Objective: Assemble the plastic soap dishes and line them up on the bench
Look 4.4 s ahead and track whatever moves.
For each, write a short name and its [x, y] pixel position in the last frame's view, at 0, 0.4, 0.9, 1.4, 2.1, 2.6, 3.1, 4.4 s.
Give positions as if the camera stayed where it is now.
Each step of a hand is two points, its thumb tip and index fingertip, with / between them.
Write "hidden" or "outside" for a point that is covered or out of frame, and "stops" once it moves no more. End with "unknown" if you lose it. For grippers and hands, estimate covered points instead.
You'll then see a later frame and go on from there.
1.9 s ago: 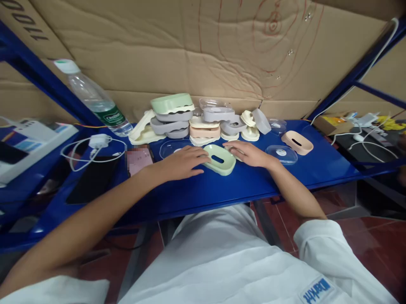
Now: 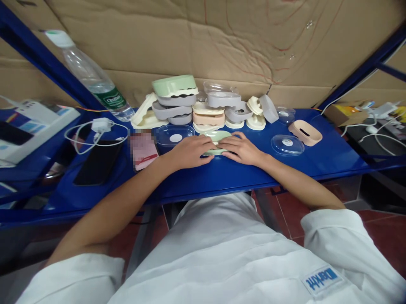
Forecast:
green slotted soap dish insert: [217, 141] [212, 141] [209, 145] [209, 145] [208, 142] [209, 142] [326, 116] [313, 132]
clear plastic lid: [175, 136] [184, 134] [209, 110] [214, 131] [207, 138] [210, 139] [327, 114] [316, 129]
pink slotted soap dish insert: [305, 133] [305, 133] [305, 133] [305, 133] [305, 133] [305, 133] [305, 133] [292, 124]
left hand: [212, 154]/[215, 151] [185, 146]/[183, 144] [202, 124]/[195, 125] [213, 135]/[206, 138] [211, 155]/[209, 125] [210, 154]/[209, 127] [208, 150]/[211, 144] [174, 112]/[174, 114]
right hand: [222, 154]/[215, 148] [228, 144]/[220, 141] [216, 152]/[224, 110] [215, 149]/[223, 113] [219, 154]/[209, 141] [216, 158]/[208, 140] [321, 125]/[338, 111] [296, 131]/[295, 128]

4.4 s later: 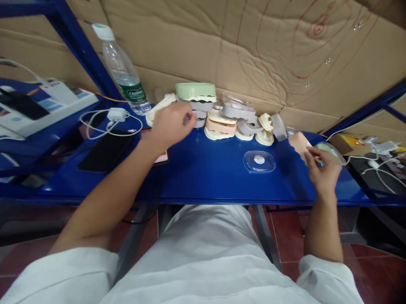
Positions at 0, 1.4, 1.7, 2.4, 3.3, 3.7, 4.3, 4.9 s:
pink slotted soap dish insert: [301, 145] [219, 149] [220, 153] [221, 154] [227, 161] [230, 161] [309, 154] [309, 154]
cream soap dish base: [160, 106] [213, 162] [214, 163] [218, 164] hidden hidden hidden hidden
clear plastic lid: [259, 161] [259, 161] [259, 161] [257, 158] [229, 159] [231, 158] [311, 151] [311, 151]
left hand: [192, 114]/[190, 116] [210, 165]/[216, 140] [212, 167]/[219, 144] [214, 166]/[219, 135] [223, 179]/[232, 138] [223, 176]/[231, 137] [219, 164]/[223, 156] [218, 164]/[222, 158]
right hand: [304, 153]/[304, 149] [220, 159]/[214, 154] [219, 165]/[211, 157] [257, 170]/[250, 147] [228, 172]/[222, 147] [230, 177]/[227, 147] [280, 132]/[286, 118] [268, 120]/[268, 123]

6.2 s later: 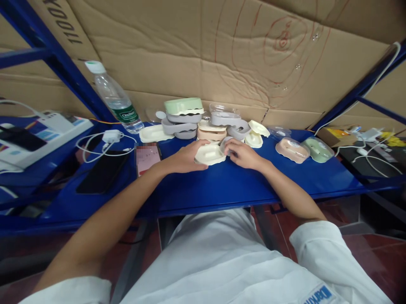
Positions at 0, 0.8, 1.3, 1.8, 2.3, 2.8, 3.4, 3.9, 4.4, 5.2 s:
grey slotted soap dish insert: [227, 144] [213, 152] [212, 159] [215, 163] [215, 162] [214, 162] [217, 164] [213, 163] [214, 160] [214, 160]
cream soap dish base: [210, 154] [207, 166] [212, 169] [217, 174] [217, 174] hidden hidden hidden hidden hidden
clear plastic lid: [224, 108] [224, 108] [224, 108] [224, 108] [222, 110] [235, 121] [217, 154] [213, 159] [215, 155] [215, 156]
left hand: [209, 168]/[211, 144] [208, 176]/[209, 138] [209, 175]/[213, 152] [211, 177]/[216, 150] [212, 176]/[217, 153] [212, 176]/[213, 137] [216, 167]/[217, 145] [210, 172]/[213, 152] [209, 168]/[211, 145] [205, 167]/[209, 147]
right hand: [231, 156]/[225, 156] [219, 162]/[209, 155] [220, 170]/[209, 160] [244, 132]/[241, 133] [233, 120]/[231, 116] [250, 107]/[240, 115] [230, 141]/[218, 138] [219, 177]/[210, 147] [218, 173]/[209, 147] [217, 172]/[209, 148]

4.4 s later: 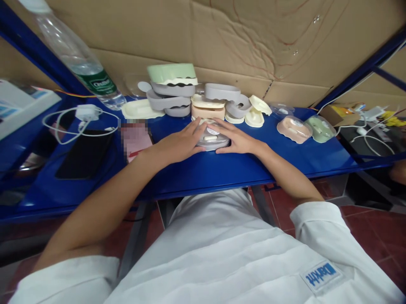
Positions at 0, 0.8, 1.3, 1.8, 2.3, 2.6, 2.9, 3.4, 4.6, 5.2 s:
grey slotted soap dish insert: [213, 140] [212, 140] [224, 145] [301, 153] [310, 152] stops
clear plastic lid: [213, 135] [212, 136] [225, 142] [303, 150] [312, 150] stops
grey slotted soap dish insert: [238, 106] [238, 106] [238, 106] [238, 106] [236, 108] [238, 110] [218, 134] [217, 139] [206, 119] [222, 132]
cream soap dish base: [260, 105] [260, 105] [260, 105] [260, 105] [260, 105] [260, 105] [260, 105] [262, 112] [182, 202] [228, 151]
left hand: [207, 150]/[208, 124] [202, 148]/[206, 126] [207, 154]/[211, 122] [208, 152]/[208, 140] [207, 152]/[208, 140] [208, 149]/[213, 130] [215, 153]/[218, 128] [210, 153]/[206, 143] [202, 123]/[195, 121] [213, 145]/[207, 135]
right hand: [217, 155]/[206, 125] [216, 153]/[205, 128] [229, 162]/[223, 136] [296, 161]/[312, 144] [241, 122]/[238, 109] [239, 123]/[237, 111] [219, 151]/[212, 137] [252, 115]/[253, 112] [204, 195]/[193, 187] [235, 127]/[230, 127]

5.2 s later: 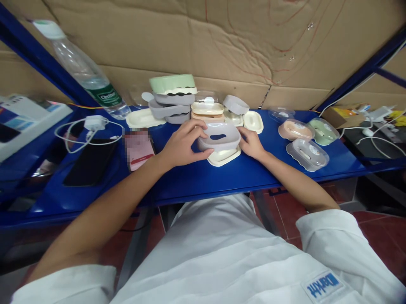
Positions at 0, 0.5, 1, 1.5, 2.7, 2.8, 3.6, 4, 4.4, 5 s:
grey slotted soap dish insert: [219, 138] [221, 145] [218, 144] [257, 108] [219, 146] [219, 145] [219, 147] [214, 149] [214, 148] [211, 146]
clear plastic lid: [207, 99] [207, 99] [207, 99] [207, 99] [206, 100] [207, 98] [218, 139] [214, 144] [214, 143] [211, 141]
left hand: [212, 150]/[205, 141] [214, 164]/[212, 149] [207, 154]/[210, 145] [210, 147]/[214, 129] [213, 158]/[212, 153] [214, 158]/[212, 153] [215, 156]/[215, 139] [212, 157]/[215, 140] [212, 156]/[214, 140] [207, 153]/[208, 133]
right hand: [234, 132]/[229, 131] [233, 137]/[223, 135] [226, 159]/[219, 140] [257, 125]/[259, 112] [215, 104]/[213, 105] [215, 107]/[213, 106] [226, 122]/[222, 129] [217, 155]/[208, 131] [215, 160]/[205, 130] [214, 157]/[204, 131]

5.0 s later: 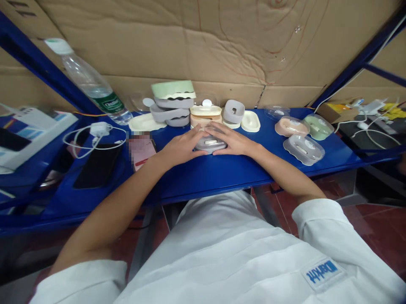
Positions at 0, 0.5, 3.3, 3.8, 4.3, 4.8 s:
grey slotted soap dish insert: [211, 144] [212, 145] [327, 147] stops
clear plastic lid: [211, 140] [212, 140] [328, 144] stops
grey slotted soap dish insert: [233, 111] [233, 111] [233, 111] [233, 111] [226, 111] [220, 140]
clear plastic lid: [278, 111] [278, 111] [264, 110] [253, 112] stops
left hand: [207, 152]/[207, 133] [208, 151]/[208, 130] [211, 156]/[216, 150] [211, 156]/[216, 150] [210, 150]/[218, 136] [212, 156]/[221, 146]
right hand: [214, 156]/[204, 131] [214, 156]/[206, 128] [260, 117]/[265, 104] [246, 115]/[253, 105] [232, 124]/[228, 121] [241, 146]/[238, 148]

